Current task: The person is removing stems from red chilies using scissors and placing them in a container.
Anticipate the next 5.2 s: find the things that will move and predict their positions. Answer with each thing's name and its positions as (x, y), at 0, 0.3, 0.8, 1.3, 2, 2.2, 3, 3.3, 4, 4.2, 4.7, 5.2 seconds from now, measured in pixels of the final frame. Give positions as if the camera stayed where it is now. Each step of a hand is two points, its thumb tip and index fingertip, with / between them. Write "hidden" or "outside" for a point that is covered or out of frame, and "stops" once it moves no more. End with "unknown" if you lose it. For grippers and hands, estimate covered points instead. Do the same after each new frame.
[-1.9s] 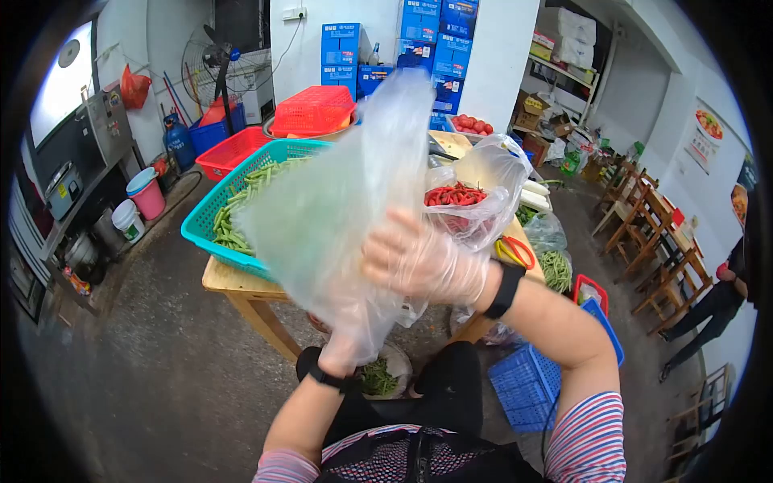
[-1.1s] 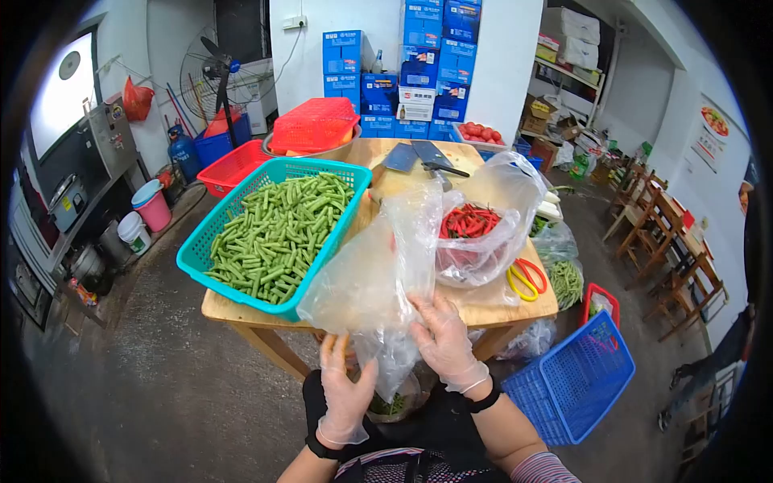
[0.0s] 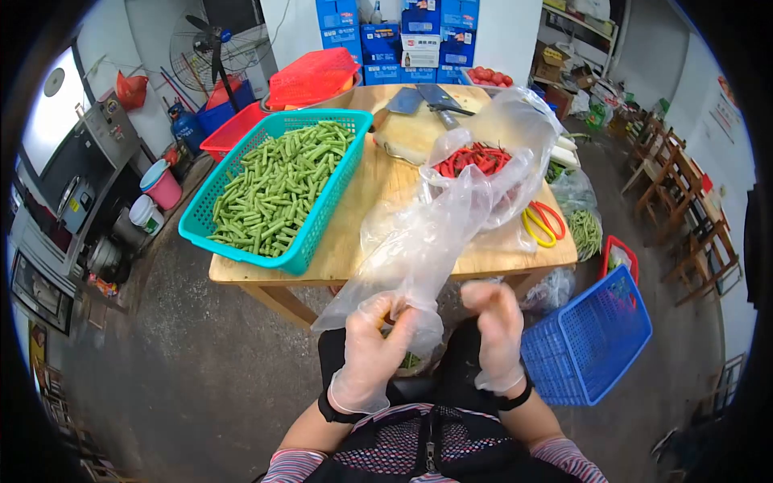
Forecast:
clear plastic bag: (417, 254) (425, 287) (408, 334) (420, 332) (394, 313) (369, 284) (352, 190) (377, 229) (356, 230) (347, 228) (347, 198) (352, 219)
teal basket of green beans: (278, 187) (278, 187) (278, 187) (278, 187) (278, 187) (278, 187) (278, 187) (278, 187) (282, 171) (288, 162) stops
left hand: (410, 311)/(410, 308) (408, 323)/(409, 318) (346, 300)/(358, 293) (356, 319)/(350, 317) (352, 290)/(361, 286) (305, 263)/(326, 255) (361, 242)/(352, 213) (371, 250)/(373, 233) (244, 239)/(217, 241) (228, 229)/(212, 212) (320, 226)/(315, 201) (312, 260)/(312, 250)
right hand: (470, 315)/(476, 295) (447, 318)/(443, 311) (460, 338)/(449, 317) (501, 278)/(480, 273) (424, 326)/(436, 294) (374, 352)/(387, 329) (390, 251)/(395, 239) (396, 305)/(399, 292) (392, 273)/(399, 257) (384, 254)/(390, 241) (377, 152)/(362, 151) (346, 213)/(333, 197)

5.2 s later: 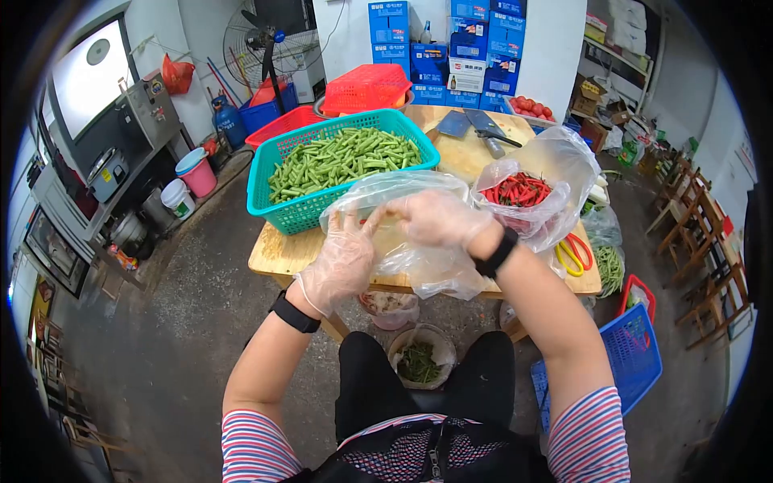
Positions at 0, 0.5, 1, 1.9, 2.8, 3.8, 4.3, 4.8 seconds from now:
clear plastic bag: (405, 229) (383, 223) (388, 227) (406, 220) stops
red chili: hidden (364, 221) (380, 227) (452, 279) hidden (453, 358) (428, 344) (432, 354)
left hand: (361, 262)/(362, 254) (347, 261)/(348, 252) (353, 261)/(354, 240) (454, 283)/(452, 282) (426, 343)/(433, 346) (449, 359)/(453, 362) (429, 343)/(433, 345) (435, 352)/(437, 352)
right hand: (403, 223)/(391, 205) (376, 219)/(377, 218) (391, 225)/(397, 226) (466, 295)/(461, 287) (569, 248)/(578, 247) (461, 344)/(457, 353) (458, 336)/(455, 325) (523, 238)/(523, 219)

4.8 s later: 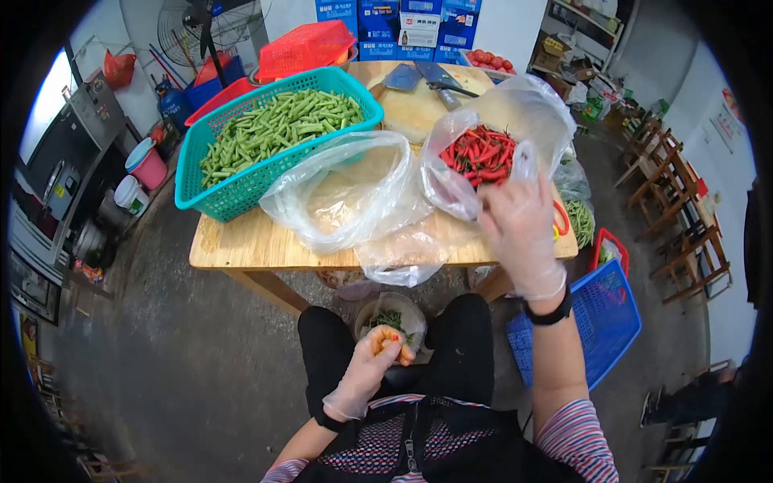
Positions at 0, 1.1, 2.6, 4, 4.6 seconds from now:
plastic bag of red chilies: (493, 151) (491, 169) stops
red chili: (394, 338) hidden hidden (319, 198) (319, 198)
red chili: hidden (474, 242) (350, 192) (350, 204) (350, 204)
red chili: hidden hidden hidden (437, 322) (409, 312)
left hand: (397, 335)/(400, 334) (443, 303)/(450, 298) (357, 218)/(356, 215) (436, 320)/(443, 333) (411, 313)/(421, 317)
right hand: (488, 203)/(486, 180) (492, 251)/(501, 241) (409, 324)/(414, 320) (447, 301)/(441, 311) (479, 261)/(481, 256)

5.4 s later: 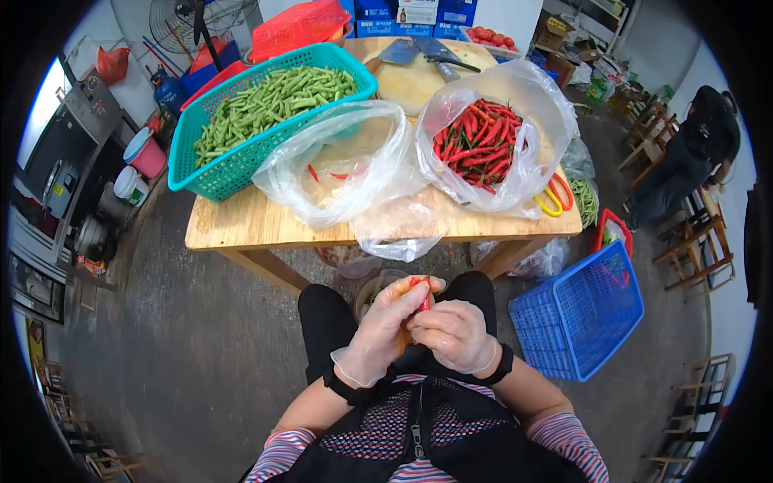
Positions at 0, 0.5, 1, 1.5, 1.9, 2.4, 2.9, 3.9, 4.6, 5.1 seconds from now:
red chili: (417, 283) (407, 291) (397, 299) (325, 158) (337, 164) stops
red chili: (425, 302) (417, 308) (406, 324) (366, 249) (334, 185) stops
red chili: hidden hidden hidden hidden hidden (392, 341) (401, 331) (319, 190) stops
red chili: hidden hidden hidden hidden hidden hidden hidden hidden (432, 277) (415, 274)
left hand: (418, 278)/(435, 282) (431, 307)/(436, 310) (413, 294)/(417, 306) (335, 173)/(326, 154) (398, 226)/(388, 186) (390, 318)/(398, 317) (400, 337)/(400, 329) (339, 174)/(300, 126) (434, 281)/(436, 282) (419, 281)/(427, 285)
right hand: (421, 335)/(416, 330) (434, 293)/(428, 297) (424, 290)/(422, 286) (508, 180)/(507, 171) (519, 122)/(516, 110) (410, 336)/(406, 327) (409, 322)/(405, 324) (509, 140)/(504, 135) (454, 249)/(452, 245) (515, 194)/(510, 189)

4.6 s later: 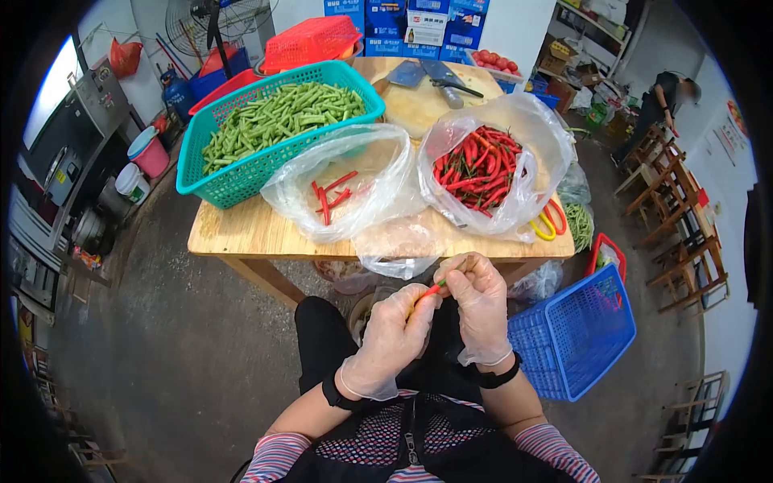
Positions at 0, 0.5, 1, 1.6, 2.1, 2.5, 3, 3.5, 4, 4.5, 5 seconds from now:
red chili: (429, 293) (412, 291) (410, 292) (411, 271) hidden hidden hidden hidden hidden hidden hidden
red chili: hidden hidden hidden (447, 239) (419, 322) (401, 325) hidden hidden hidden hidden hidden
red chili: hidden hidden hidden hidden hidden hidden hidden hidden hidden (424, 165) (391, 164)
left hand: (430, 298)/(432, 299) (415, 298)/(423, 301) (414, 299)/(422, 302) (416, 275)/(432, 274) (429, 322)/(436, 325) (411, 327)/(415, 331) (334, 179)/(333, 148) (401, 279)/(396, 257) (454, 272)/(462, 263) (433, 179)/(448, 185) (400, 173)/(416, 178)
right hand: (450, 268)/(449, 265) (510, 218)/(505, 214) (489, 182)/(494, 175) (472, 261)/(475, 245) (427, 303)/(420, 304) (453, 283)/(448, 290) (417, 322)/(419, 300) (473, 172)/(485, 173) (498, 225)/(502, 228) (497, 163)/(506, 153) (438, 168)/(449, 153)

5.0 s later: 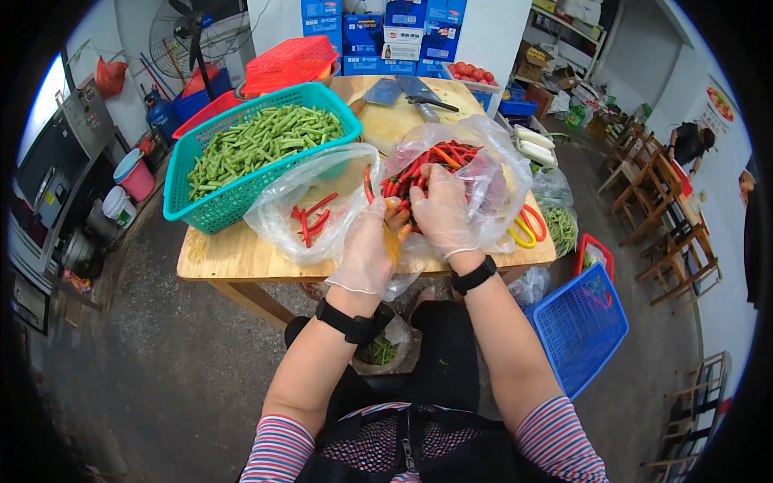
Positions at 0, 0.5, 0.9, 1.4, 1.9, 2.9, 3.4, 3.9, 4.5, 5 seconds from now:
red chili: (368, 185) (371, 205) (367, 299) (391, 347) (388, 355) (351, 331) (348, 334) (348, 332) (343, 332) (360, 359)
red chili: hidden hidden hidden hidden hidden (390, 237) (391, 228) (389, 226) (368, 331) (368, 350)
left hand: (377, 193)/(393, 197) (375, 222)/(390, 223) (365, 319)/(385, 316) (381, 350)/(393, 348) (387, 351)/(397, 352) (355, 334)/(361, 325) (349, 336)/(358, 320) (349, 336)/(359, 323) (358, 332)/(369, 327) (380, 353)/(376, 351)
right hand: (415, 186)/(424, 170) (456, 197)/(452, 179) (412, 308)/(404, 295) (400, 318)/(392, 322) (393, 327)/(386, 331) (411, 269)/(405, 265) (398, 234)/(405, 234) (396, 235)/(401, 231) (385, 342)/(387, 337) (381, 337)/(379, 342)

